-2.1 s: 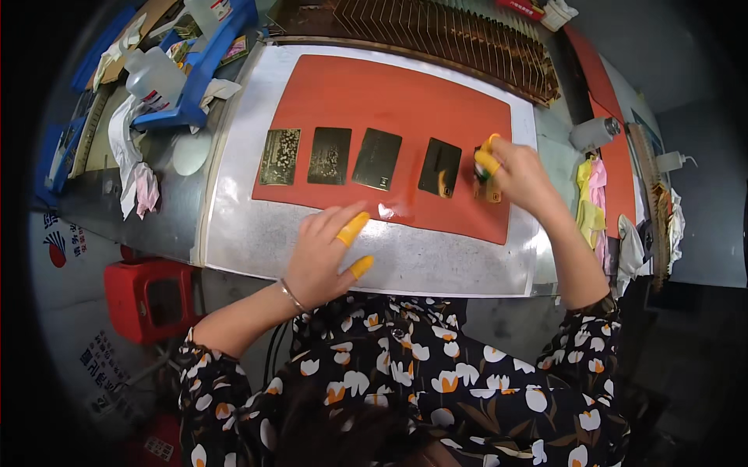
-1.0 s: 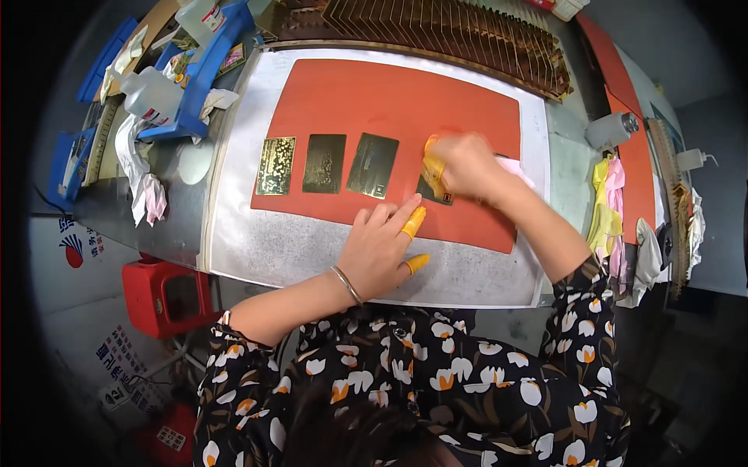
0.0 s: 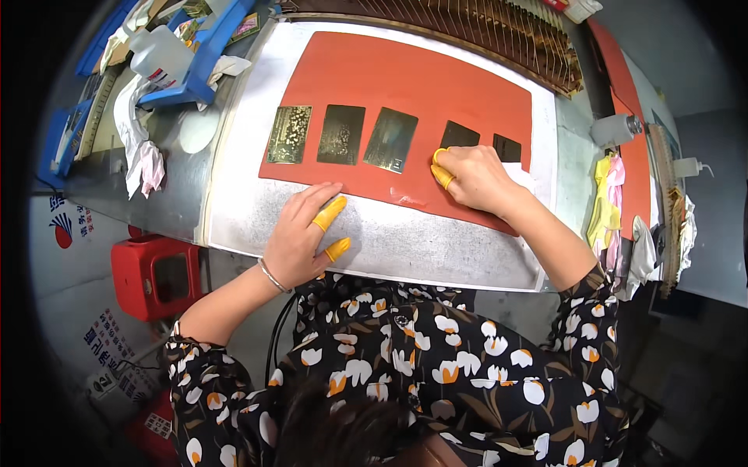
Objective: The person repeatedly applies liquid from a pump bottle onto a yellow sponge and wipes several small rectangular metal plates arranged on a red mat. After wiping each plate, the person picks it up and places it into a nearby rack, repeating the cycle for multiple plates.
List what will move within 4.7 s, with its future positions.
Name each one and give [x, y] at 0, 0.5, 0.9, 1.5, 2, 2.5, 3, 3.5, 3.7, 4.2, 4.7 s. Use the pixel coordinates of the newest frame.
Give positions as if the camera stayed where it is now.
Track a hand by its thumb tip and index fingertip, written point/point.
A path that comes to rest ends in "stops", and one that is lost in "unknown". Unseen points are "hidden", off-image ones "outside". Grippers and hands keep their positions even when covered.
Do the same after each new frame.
wiping pad with pink cloth: [444, 175] [465, 160] [455, 179] [463, 129] [368, 137] [208, 93] outside [174, 2] [172, 2] [165, 6] [552, 101]
left hand: [340, 241]/[342, 201] [339, 240]/[342, 202] [338, 240]/[340, 205] [340, 239]/[344, 203] [372, 167]/[352, 110] [227, 98]/[217, 77] [194, 50]/[156, 53] [191, 51]/[165, 56] [190, 50]/[163, 57] [187, 53]/[163, 55] [185, 101]/[160, 81]
right hand: [448, 167]/[447, 164] [467, 163]/[463, 158] [468, 170]/[468, 166] [457, 134]/[458, 131] [378, 101]/[358, 110] [197, 78]/[197, 85] outside outside outside outside [551, 84]/[541, 93]

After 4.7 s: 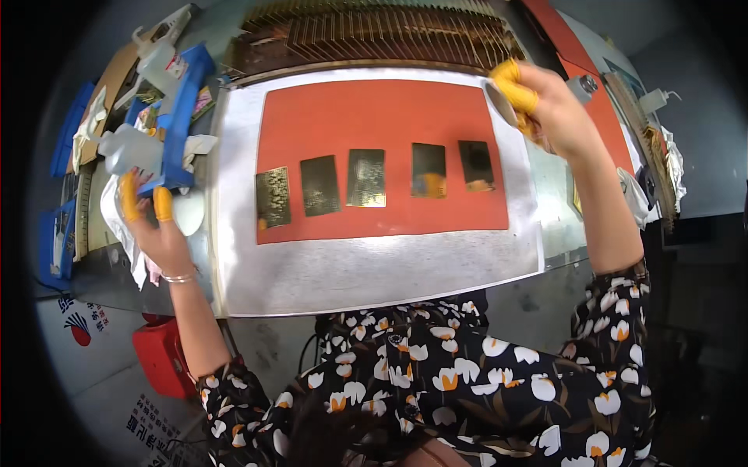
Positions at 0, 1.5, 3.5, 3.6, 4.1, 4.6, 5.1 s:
rectangular gold metal plate: [477, 166] [477, 166] [491, 180] [486, 182] [250, 45] [261, 46] [259, 43]
wiping pad with pink cloth: [504, 103] [466, 183] [534, 223] [533, 219] [532, 247] [534, 248] [538, 248]
left hand: [173, 185]/[144, 171] [453, 266]/[454, 227] [479, 204]/[467, 162] [475, 204]/[466, 157] [247, 71]/[246, 32] [248, 67]/[266, 28] [264, 69]/[269, 12]
right hand: [498, 88]/[491, 98] [473, 176]/[475, 173] [527, 217]/[528, 217] [527, 216]/[528, 216] [530, 241]/[532, 241] [533, 242]/[534, 241] [536, 244]/[537, 242]

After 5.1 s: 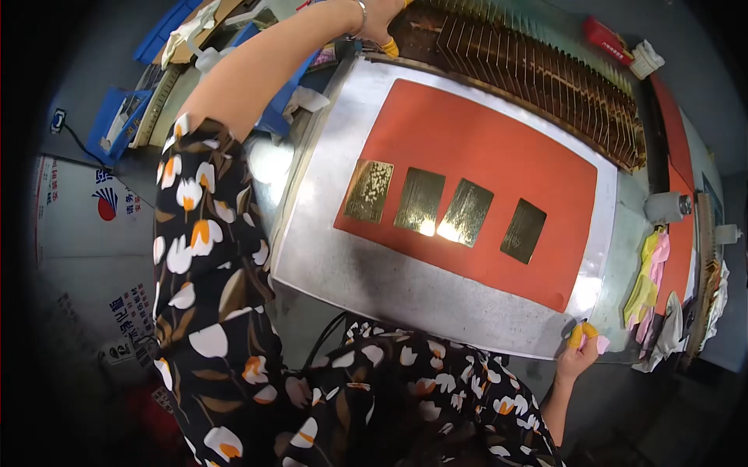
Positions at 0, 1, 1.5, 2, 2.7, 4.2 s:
rectangular gold metal plate: [420, 201] [420, 201] [420, 201] [420, 210] [417, 32] hidden
left hand: [394, 53]/outside [391, 58]/outside [417, 138]/[433, 67] [411, 225]/[425, 158] [405, 54]/[422, 11] [460, 101]/[467, 41]

